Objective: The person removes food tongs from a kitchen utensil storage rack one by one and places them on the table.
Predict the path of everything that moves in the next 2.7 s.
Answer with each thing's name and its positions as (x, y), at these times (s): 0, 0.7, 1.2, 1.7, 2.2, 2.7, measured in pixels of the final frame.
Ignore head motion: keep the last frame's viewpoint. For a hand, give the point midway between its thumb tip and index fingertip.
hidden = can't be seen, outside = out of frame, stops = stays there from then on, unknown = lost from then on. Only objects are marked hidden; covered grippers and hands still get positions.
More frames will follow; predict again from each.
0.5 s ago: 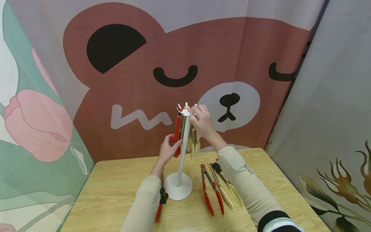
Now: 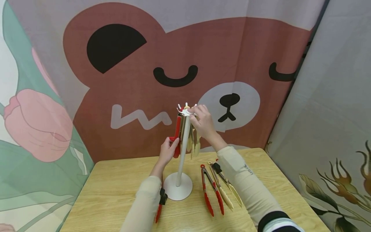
red silicone-tipped tongs: (177, 133) (175, 134) (172, 135) (171, 136) (169, 133) hidden
left hand: (179, 141) (176, 141) (174, 140) (172, 140) (171, 136) unknown

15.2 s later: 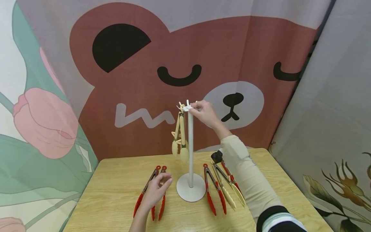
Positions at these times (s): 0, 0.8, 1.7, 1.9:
left hand: (173, 178) (173, 177) (176, 159) unknown

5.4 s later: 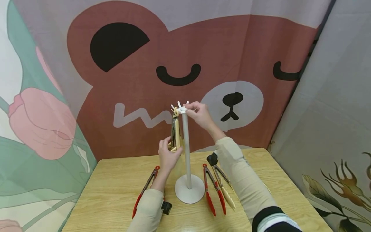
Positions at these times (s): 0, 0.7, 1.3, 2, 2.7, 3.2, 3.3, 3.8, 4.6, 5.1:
cream silicone-tipped tongs: (175, 135) (171, 135) (168, 135) (162, 137) (156, 150) (152, 154) (151, 156) (146, 161) (140, 168) (138, 173)
left hand: (179, 142) (174, 140) (171, 138) (165, 139) (159, 150) (155, 154) (154, 155) (150, 160) (144, 167) (143, 172)

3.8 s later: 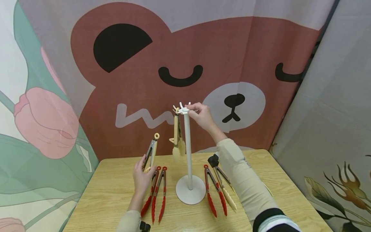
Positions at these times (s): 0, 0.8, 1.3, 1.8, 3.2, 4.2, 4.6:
cream silicone-tipped tongs: (148, 162) (141, 168) (140, 173) (138, 179) (137, 186) stops
left hand: (152, 161) (145, 168) (144, 172) (143, 177) (141, 183) stops

